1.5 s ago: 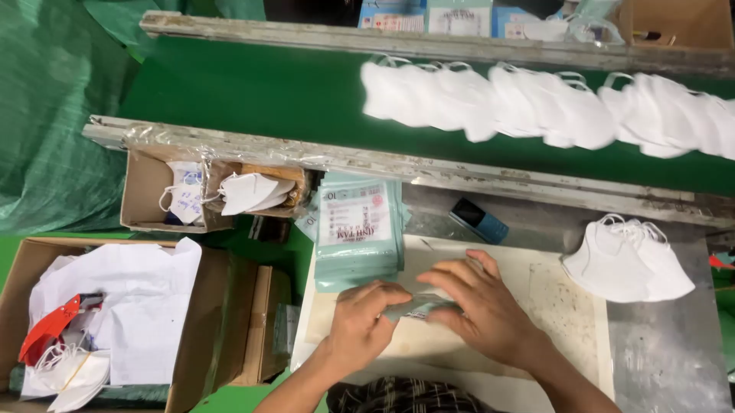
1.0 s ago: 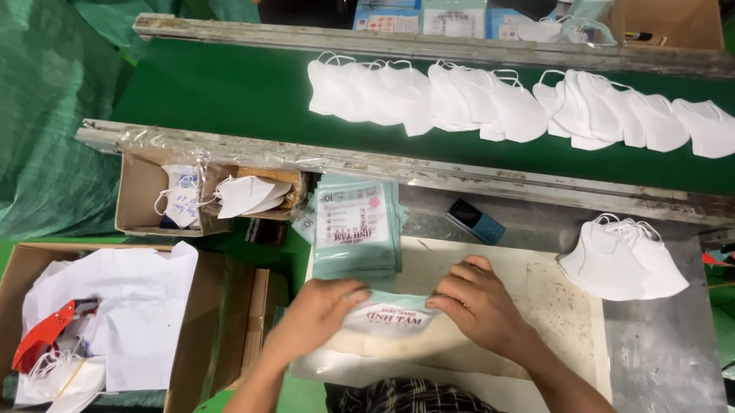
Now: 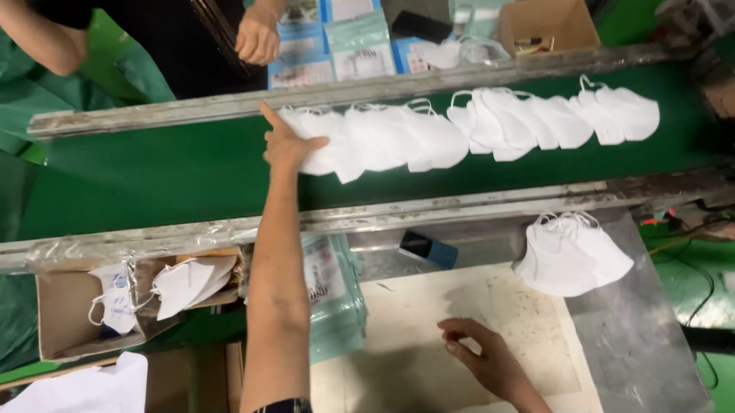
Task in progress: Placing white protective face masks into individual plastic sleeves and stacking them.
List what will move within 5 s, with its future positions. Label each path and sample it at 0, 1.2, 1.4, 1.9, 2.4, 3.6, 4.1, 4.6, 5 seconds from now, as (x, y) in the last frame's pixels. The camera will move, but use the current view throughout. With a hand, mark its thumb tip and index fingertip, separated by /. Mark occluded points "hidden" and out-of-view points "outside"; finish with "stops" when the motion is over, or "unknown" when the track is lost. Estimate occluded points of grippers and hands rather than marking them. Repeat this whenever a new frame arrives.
bunch of white face masks: (324, 142) (428, 341) (432, 320) (402, 330) (412, 339) (358, 344) (391, 336) (360, 320) (377, 354)
teal printed plastic sleeve: (330, 296) (330, 296) (330, 296) (330, 296) (330, 296) (308, 293) (372, 275) (286, 318) (356, 355)
left hand: (325, 144)/(255, 105) (433, 358)/(407, 309) (419, 348)/(412, 317) (399, 350)/(400, 331) (409, 346)/(395, 305) (329, 344)/(317, 338) (340, 357)/(307, 335) (342, 340)/(330, 315) (377, 387)/(350, 344)
right hand: (449, 345)/(442, 327) (427, 363)/(439, 287) (422, 345)/(442, 283) (413, 352)/(420, 299) (406, 352)/(407, 294) (374, 330)/(366, 320) (410, 317)/(402, 311) (387, 334)/(382, 313) (398, 350)/(386, 337)

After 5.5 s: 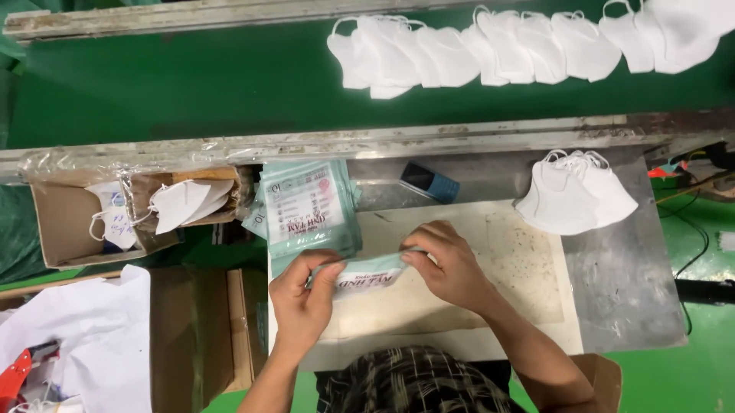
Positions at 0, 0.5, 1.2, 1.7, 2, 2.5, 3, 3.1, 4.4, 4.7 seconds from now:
bunch of white face masks: (370, 282) (370, 286) (358, 282) (175, 183) hidden hidden hidden hidden hidden hidden
teal printed plastic sleeve: (367, 273) (357, 282) (331, 285) (140, 176) hidden hidden hidden hidden hidden hidden
bunch of white face masks: (404, 55) (404, 55) (404, 55) (404, 55) (404, 55) (407, 52) (437, 241) (438, 247) (434, 234) (423, 237)
left hand: (339, 264)/(334, 260) (348, 273)/(349, 260) (331, 279)/(331, 265) (74, 243)/(93, 253) (143, 92)/(162, 88) (387, 64)/(367, 42) (425, 272)/(412, 217) (429, 278)/(414, 226) (412, 249)/(397, 222) (414, 248)/(403, 222)
right hand: (404, 256)/(406, 251) (394, 271)/(392, 261) (393, 252)/(393, 248) (426, 229)/(428, 192) (446, 184)/(450, 147) (411, 110)/(406, 89) (442, 271)/(459, 212) (438, 261)/(464, 207) (431, 244)/(427, 221) (422, 259)/(424, 215)

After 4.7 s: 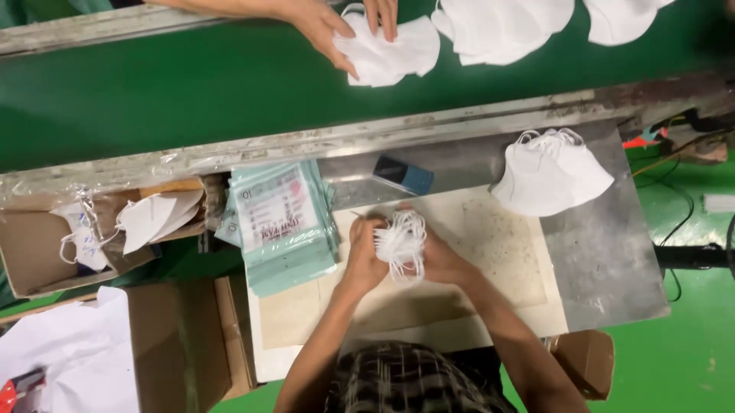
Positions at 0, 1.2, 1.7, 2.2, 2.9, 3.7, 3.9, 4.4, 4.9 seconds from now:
bunch of white face masks: (401, 243) (356, 273) (357, 267) (349, 277) (373, 268) (358, 291) (370, 268) (368, 269) (330, 261)
teal printed plastic sleeve: (283, 227) (287, 226) (276, 235) (282, 236) (295, 241) (320, 228) (325, 226) (327, 217) (314, 256)
left hand: (397, 252)/(384, 226) (280, 263)/(280, 248) (276, 283)/(280, 268) (285, 284)/(285, 269) (297, 287)/(298, 280) (328, 285)/(324, 278) (340, 270)/(336, 262) (359, 276)/(343, 243) (363, 269)/(360, 248)
right hand: (404, 264)/(404, 218) (372, 249)/(363, 244) (376, 240)/(366, 237) (363, 249)/(354, 246) (389, 245)/(380, 244) (372, 262)/(364, 252) (391, 248)/(389, 234) (386, 249)/(384, 238) (380, 257)/(376, 234)

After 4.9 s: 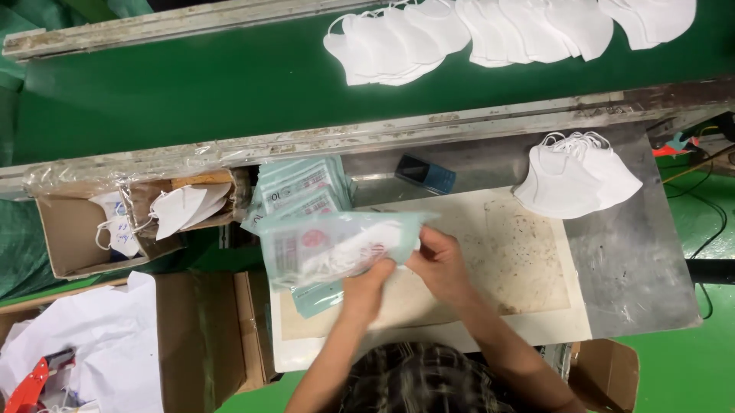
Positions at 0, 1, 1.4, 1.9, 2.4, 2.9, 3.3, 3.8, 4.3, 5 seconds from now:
bunch of white face masks: (358, 250) (381, 270) (354, 267) hidden hidden hidden hidden hidden hidden hidden
teal printed plastic sleeve: (339, 247) (379, 263) (351, 267) hidden hidden hidden hidden hidden hidden hidden
bunch of white face masks: (396, 44) (396, 44) (396, 44) (396, 44) (388, 55) (447, 248) (445, 278) (435, 293) (429, 273) (442, 258)
left hand: (387, 261)/(384, 241) (362, 268)/(360, 258) (309, 257)/(318, 245) (206, 109)/(208, 115) (375, 55)/(358, 24) (414, 260)/(423, 208) (442, 292)/(435, 272) (432, 306)/(422, 284) (424, 286)/(411, 260) (437, 268)/(423, 242)
right hand: (405, 250)/(402, 227) (406, 257)/(407, 225) (411, 254)/(404, 233) (458, 100)/(468, 69) (413, 89)/(407, 63) (477, 258)/(472, 200) (469, 220)/(471, 189) (425, 195)/(440, 169) (426, 191)/(439, 154) (449, 270)/(454, 212)

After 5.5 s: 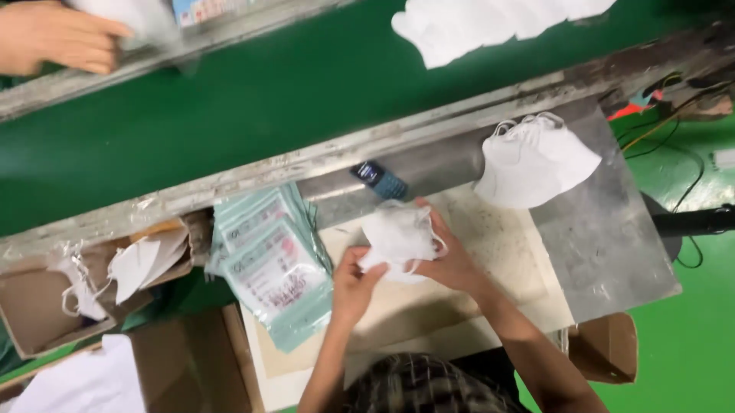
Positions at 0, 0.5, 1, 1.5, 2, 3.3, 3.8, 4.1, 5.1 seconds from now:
bunch of white face masks: (399, 241) (388, 262) (392, 273) (384, 268) (393, 271) (332, 314) (354, 288) (317, 283) (312, 355)
teal printed plastic sleeve: (281, 282) (281, 282) (281, 282) (281, 282) (281, 282) (246, 281) (274, 264) (224, 288) (253, 381)
left hand: (386, 268)/(375, 252) (367, 286)/(358, 274) (391, 281)/(379, 248) (393, 279)/(373, 250) (406, 284)/(385, 260) (305, 326)/(301, 317) (341, 322)/(330, 316) (317, 302)/(299, 279) (304, 333)/(303, 317)
right hand: (410, 270)/(421, 214) (393, 294)/(389, 250) (393, 310)/(387, 228) (413, 281)/(425, 210) (414, 278)/(404, 268) (342, 293)/(336, 290) (366, 274)/(359, 264) (357, 263)/(343, 247) (341, 324)/(331, 324)

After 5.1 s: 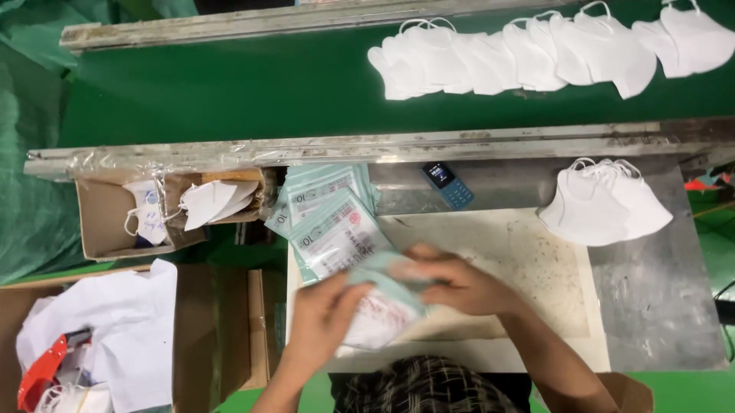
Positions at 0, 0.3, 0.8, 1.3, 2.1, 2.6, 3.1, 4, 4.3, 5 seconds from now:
bunch of white face masks: (374, 315) (376, 280) (382, 289) hidden hidden hidden hidden hidden hidden hidden
teal printed plastic sleeve: (377, 303) (369, 274) (379, 282) hidden hidden hidden hidden hidden hidden hidden
bunch of white face masks: (580, 52) (580, 52) (580, 52) (580, 52) (642, 53) (571, 87) (505, 256) (508, 275) (496, 371) (477, 267)
left hand: (369, 294)/(370, 281) (345, 278)/(341, 264) (365, 268)/(364, 256) (135, 177)/(163, 173) (536, 52)/(487, 50) (488, 128)/(483, 98) (463, 279)/(466, 226) (455, 282)/(446, 264) (449, 327)/(455, 301) (454, 281)/(453, 250)
right hand: (403, 297)/(393, 294) (421, 256)/(416, 249) (403, 264)/(404, 259) (478, 236)/(475, 215) (667, 98)/(677, 80) (547, 126)/(596, 76) (486, 268)/(515, 217) (537, 277)/(534, 223) (531, 259)/(506, 236) (465, 282)/(468, 245)

